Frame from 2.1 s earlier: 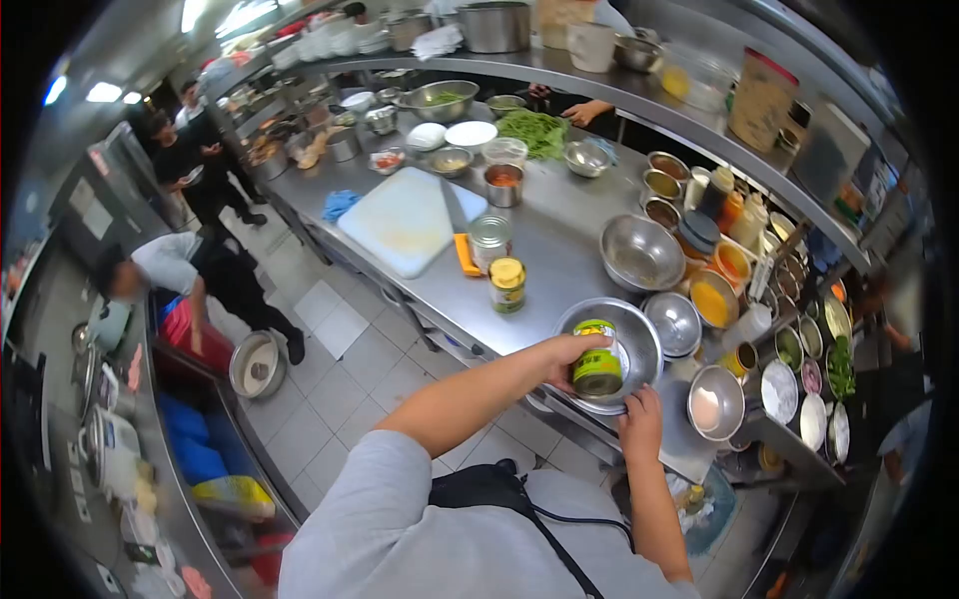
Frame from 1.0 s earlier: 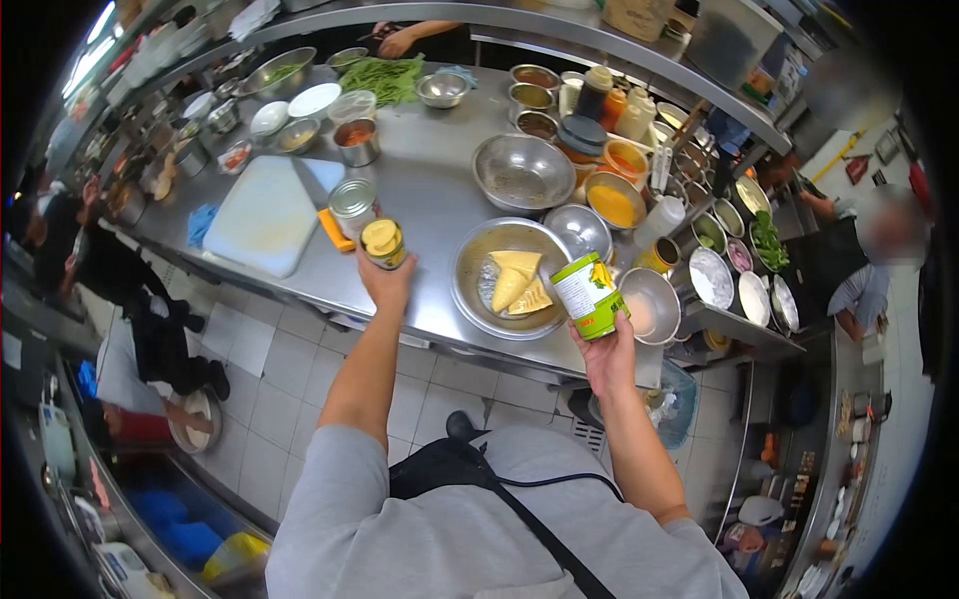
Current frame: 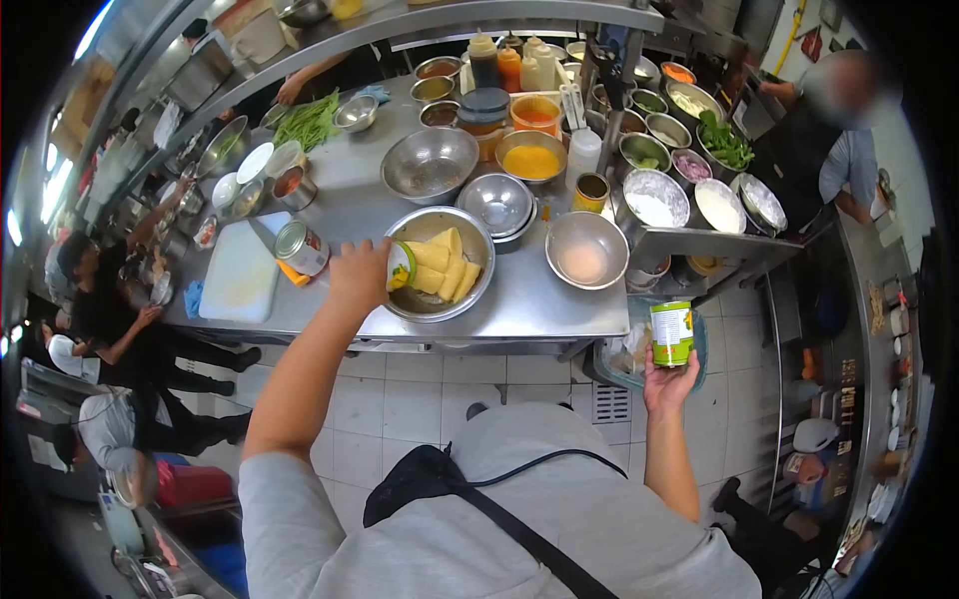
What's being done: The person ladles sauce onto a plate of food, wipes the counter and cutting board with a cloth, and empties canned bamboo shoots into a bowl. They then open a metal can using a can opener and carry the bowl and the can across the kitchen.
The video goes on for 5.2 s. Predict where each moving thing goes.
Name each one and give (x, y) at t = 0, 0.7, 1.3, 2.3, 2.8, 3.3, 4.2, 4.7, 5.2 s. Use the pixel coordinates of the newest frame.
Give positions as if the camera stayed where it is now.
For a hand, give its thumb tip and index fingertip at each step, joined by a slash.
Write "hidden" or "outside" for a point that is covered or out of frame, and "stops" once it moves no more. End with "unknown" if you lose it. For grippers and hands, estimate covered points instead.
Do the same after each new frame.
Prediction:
green-labeled bamboo shoot can: (671, 334) (700, 366) (677, 353) hidden hidden hidden hidden hidden hidden
green-labeled bamboo shoot can: (393, 265) (485, 267) (679, 318) hidden hidden hidden hidden hidden hidden
silver can with red and white label: (301, 249) (301, 249) (301, 249) (302, 245) (304, 261) (301, 257) (296, 255) (293, 256) (276, 266)
white-handled can opener: hidden hidden hidden hidden hidden hidden hidden (376, 150) (298, 293)
round metal can lid: (291, 240) (291, 240) (291, 240) (293, 248) (294, 252) (295, 251) (292, 250) (291, 252) (269, 261)
left hand: (378, 292)/(383, 239) (485, 278)/(452, 235) (587, 343)/(591, 295) (305, 243)/(285, 220) (305, 254)/(288, 227) (307, 254)/(291, 225) (304, 258)/(286, 227) (302, 262)/(288, 231) (291, 286)/(302, 290)
right hand: (696, 348)/(678, 332) (730, 378)/(710, 363) (651, 411)/(671, 387) (480, 394)/(501, 381) (512, 162)/(533, 154) (547, 89)/(571, 83) (565, 122)/(572, 114) (374, 147)/(353, 135) (307, 314)/(286, 302)

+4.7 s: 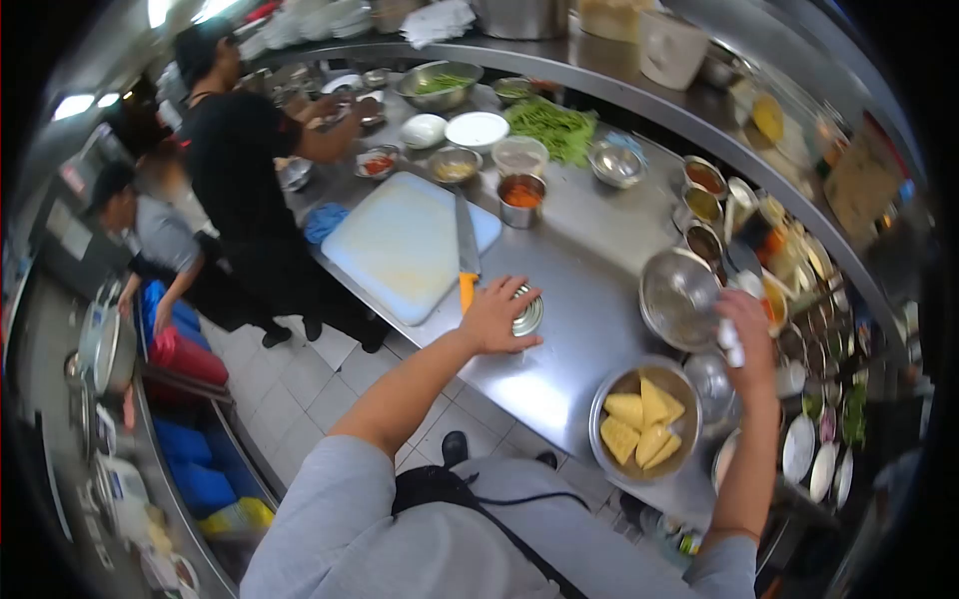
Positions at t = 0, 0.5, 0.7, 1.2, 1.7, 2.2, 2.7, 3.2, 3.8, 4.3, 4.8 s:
silver can with red and white label: (520, 313) (499, 318) (499, 318) (499, 318) (499, 318) (499, 318) (488, 331) stops
white-handled can opener: (730, 338) (524, 384) (511, 376) (507, 350) (513, 351) (513, 359) (505, 363) (505, 363) (502, 370) stops
round metal can lid: (523, 310) (499, 310) (499, 310) (499, 310) (499, 310) (499, 310) (487, 324) stops
left hand: (531, 334)/(535, 286) (523, 374)/(531, 383) (509, 384)/(514, 380) (494, 364)/(498, 361) (501, 371)/(496, 374) (505, 379)/(487, 392) (486, 395)/(474, 394) (482, 395)/(471, 395) (479, 403)/(474, 399) (475, 398)/(469, 395) (470, 400)/(465, 396)
right hand: (724, 327)/(721, 299) (517, 409)/(503, 385) (502, 424)/(492, 390) (535, 341)/(545, 335) (543, 339)/(549, 344) (544, 342)/(535, 355) (531, 355)/(532, 369) (539, 351)/(520, 367) (519, 370)/(531, 365) (517, 373)/(534, 365) (529, 357)/(520, 376)

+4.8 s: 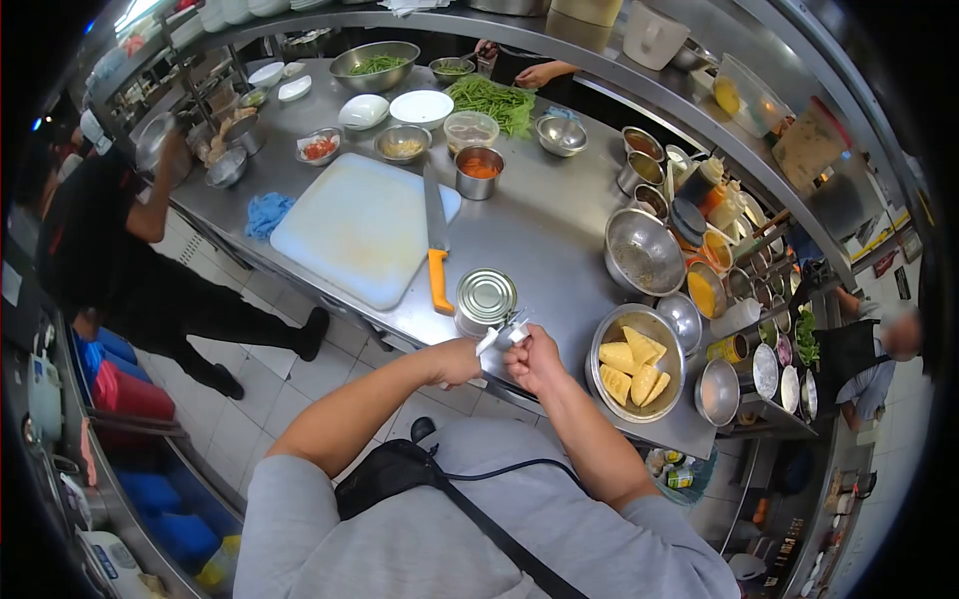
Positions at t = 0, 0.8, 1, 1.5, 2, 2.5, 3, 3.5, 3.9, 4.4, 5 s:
right hand: (527, 318)/(520, 339) (521, 337)/(531, 331) (529, 326)/(520, 344) (523, 346)/(538, 331) (538, 329)/(541, 335) (532, 324)/(524, 340) (525, 343)/(536, 333) (530, 347)/(547, 333) (541, 328)/(529, 346) (526, 351)/(541, 335) (530, 345)/(550, 337)

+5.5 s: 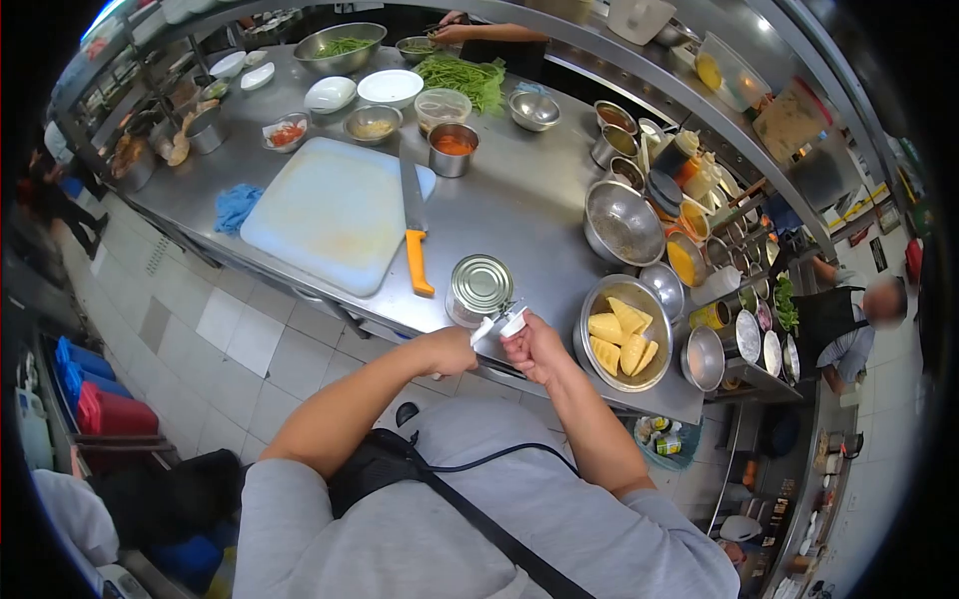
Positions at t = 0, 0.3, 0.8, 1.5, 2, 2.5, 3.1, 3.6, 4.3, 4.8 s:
white-handled can opener: (494, 322) (499, 318) (499, 318) (496, 319) (491, 316) (481, 317) (491, 307) (608, 324) (727, 243) hidden
left hand: (474, 362)/(464, 361) (476, 358)/(466, 359) (476, 359)/(466, 362) (472, 358)/(466, 353) (470, 355)/(458, 360) (461, 356)/(455, 350) (481, 326)/(477, 310) (604, 313)/(603, 317) (511, 310)/(505, 296) (506, 303)/(472, 248)
right hand: (529, 307)/(517, 331) (519, 321)/(539, 310) (527, 302)/(517, 326) (515, 311)/(509, 327) (507, 325)/(527, 300) (512, 304)/(509, 328) (520, 321)/(495, 352) (598, 324)/(591, 298) (726, 234)/(721, 235) (596, 296)/(599, 276)

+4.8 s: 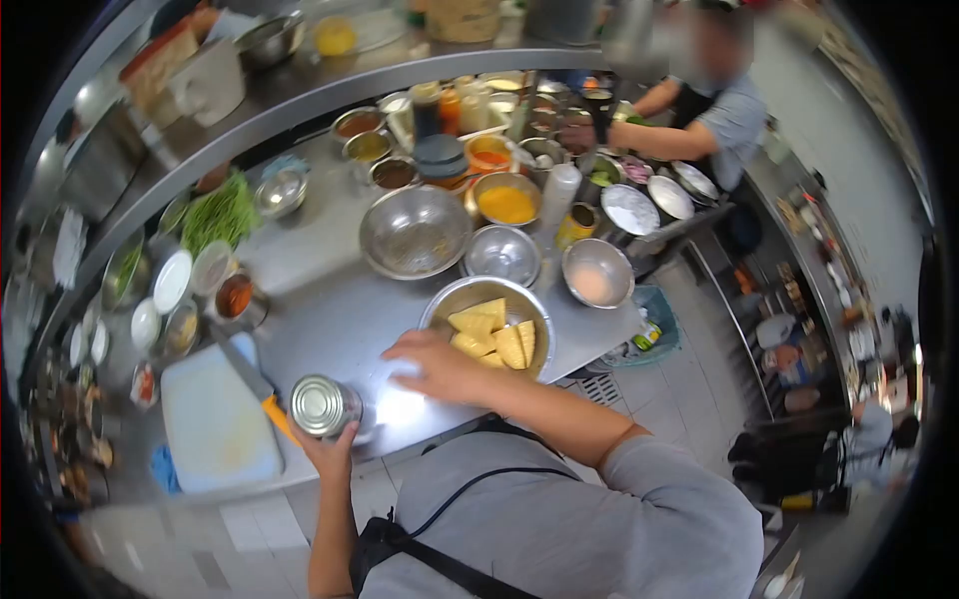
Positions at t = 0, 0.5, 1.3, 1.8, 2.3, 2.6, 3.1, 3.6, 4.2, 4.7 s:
silver can with red and white label: (325, 407) (341, 396) (335, 397) (340, 395) (339, 396) (338, 398) (341, 397) (347, 402) (569, 348) (719, 303)
large steel mixing bowl: (485, 331) (485, 331) (485, 331) (485, 331) (485, 331) (485, 331) (487, 342) (518, 384) (712, 427) (780, 403)
round metal can lid: (318, 404) (334, 396) (316, 392) (455, 354) hidden hidden hidden (615, 349) stops
left hand: (352, 421)/(292, 401) (366, 422)/(319, 390) (363, 425)/(310, 391) (365, 418)/(323, 394) (375, 414)/(323, 397) (381, 409)/(303, 401) (374, 410)/(314, 390) (376, 418)/(333, 391) (618, 378)/(597, 334) (755, 324)/(741, 282)
right hand: (396, 373)/(388, 348) (348, 443)/(339, 378) (326, 424)/(316, 400) (461, 370)/(454, 354) (700, 295)/(720, 280) (587, 364)/(583, 354) (517, 371)/(514, 372) (546, 422)/(539, 412) (712, 456)/(707, 449) (775, 423)/(770, 419)

